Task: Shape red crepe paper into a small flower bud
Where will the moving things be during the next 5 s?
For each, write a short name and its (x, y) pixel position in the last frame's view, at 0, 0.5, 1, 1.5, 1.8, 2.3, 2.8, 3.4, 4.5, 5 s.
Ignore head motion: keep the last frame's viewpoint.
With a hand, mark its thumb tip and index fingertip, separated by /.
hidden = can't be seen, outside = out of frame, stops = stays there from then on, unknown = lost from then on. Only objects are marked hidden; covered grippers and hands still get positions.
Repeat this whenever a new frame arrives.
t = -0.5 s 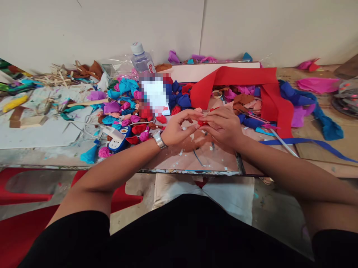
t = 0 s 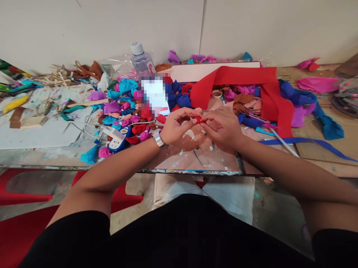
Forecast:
left hand: (199, 121)/(198, 116) (203, 126)/(200, 120) (200, 122)/(199, 117) (201, 124)/(197, 113) (196, 114)/(193, 119) (198, 116)/(193, 121) (195, 113)/(193, 120) (199, 119)/(197, 125) (200, 126)/(198, 117) (201, 126)/(196, 116)
right hand: (201, 124)/(202, 122) (202, 124)/(203, 125) (202, 122)/(202, 122) (203, 123)/(197, 117) (206, 120)/(200, 115) (204, 121)/(200, 118) (205, 120)/(202, 116) (205, 122)/(200, 121) (203, 122)/(200, 118) (203, 122)/(201, 117)

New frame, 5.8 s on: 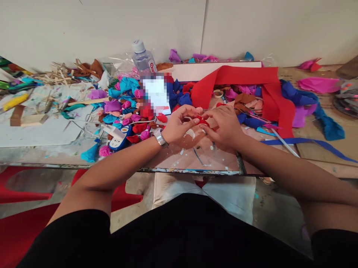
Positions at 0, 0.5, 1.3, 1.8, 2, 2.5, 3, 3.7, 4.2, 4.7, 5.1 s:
left hand: (202, 121)/(197, 115) (202, 122)/(201, 117) (204, 127)/(202, 119) (200, 121)/(200, 115) (201, 122)/(202, 116) stops

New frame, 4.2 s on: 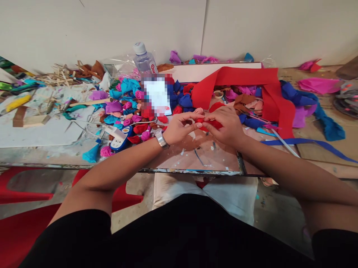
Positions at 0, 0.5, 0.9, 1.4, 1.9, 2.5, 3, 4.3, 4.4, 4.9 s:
left hand: (204, 126)/(205, 119) (202, 123)/(202, 117) (202, 123)/(203, 117) (201, 120)/(199, 116) (201, 120)/(197, 120) (200, 119)/(195, 122) (198, 114)/(195, 120) (201, 120)/(196, 122) stops
right hand: (202, 124)/(204, 123) (205, 124)/(205, 123) (203, 124)/(205, 122) (204, 124)/(201, 116) (204, 125)/(206, 117) (202, 127)/(201, 122) (204, 124)/(204, 117) (202, 124)/(207, 117) (203, 123)/(207, 116) (208, 118)/(209, 113)

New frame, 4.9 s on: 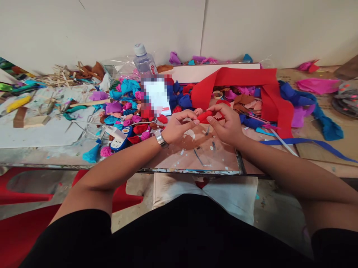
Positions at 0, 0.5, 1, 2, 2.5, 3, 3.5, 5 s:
small red crepe paper piece: (204, 117) (203, 119) (201, 121) (205, 123) (204, 123) (203, 124) (204, 124) (205, 119)
left hand: (201, 122)/(197, 123) (199, 119)/(196, 122) (196, 121)/(196, 122) (201, 122)/(200, 116) (202, 126)/(201, 118) (201, 125)/(200, 115) (202, 127)/(203, 118) (202, 121)/(199, 122)
right hand: (207, 118)/(208, 113) (203, 123)/(205, 117) (200, 127)/(202, 120) (201, 125)/(202, 122) (204, 123)/(205, 123) (205, 122)/(205, 122) (204, 123)/(206, 122) (208, 120)/(207, 113)

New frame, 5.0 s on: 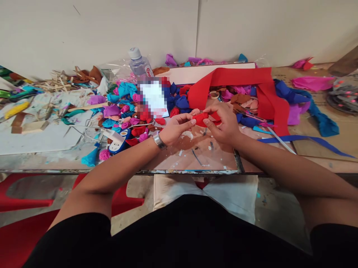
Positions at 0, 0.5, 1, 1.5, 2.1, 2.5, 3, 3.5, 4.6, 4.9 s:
left hand: (198, 121)/(195, 122) (199, 125)/(195, 114) (196, 120)/(195, 114) (197, 120)/(196, 116) (199, 123)/(198, 116) (199, 124)/(197, 118) (198, 123)/(199, 117) (197, 123)/(196, 113) (196, 120)/(192, 117) (199, 127)/(196, 117)
right hand: (204, 120)/(203, 114) (198, 127)/(197, 120) (198, 126)/(200, 121) (199, 125)/(200, 123) (201, 122)/(202, 121) (201, 122)/(201, 124) (200, 123)/(201, 122) (199, 126)/(194, 118) (200, 124)/(198, 118) (197, 128)/(195, 122)

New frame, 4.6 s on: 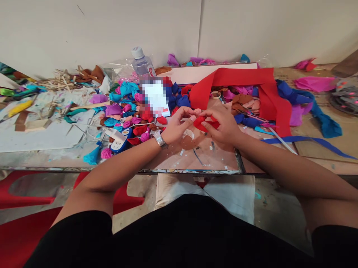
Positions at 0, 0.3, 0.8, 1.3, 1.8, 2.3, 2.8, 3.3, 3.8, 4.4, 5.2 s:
small red crepe paper piece: (201, 124) (202, 126) (201, 124) (201, 127) (203, 126) (202, 125) (202, 128) (204, 121) (204, 122) (203, 131) (202, 130)
left hand: (197, 119)/(194, 117) (201, 127)/(198, 117) (198, 120)/(197, 115) (199, 121)/(198, 117) (201, 127)/(199, 117) (198, 122)/(199, 117) (200, 124)/(202, 119) (198, 118)/(194, 124) (197, 116)/(194, 122) (202, 128)/(198, 116) (200, 124)/(195, 115)
right hand: (202, 124)/(199, 118) (199, 128)/(197, 122) (201, 124)/(202, 121) (202, 124)/(203, 123) (201, 124)/(204, 122) (203, 122)/(203, 121) (201, 126)/(196, 116) (206, 118)/(204, 111) (208, 117)/(206, 112) (199, 128)/(196, 121) (202, 126)/(195, 118)

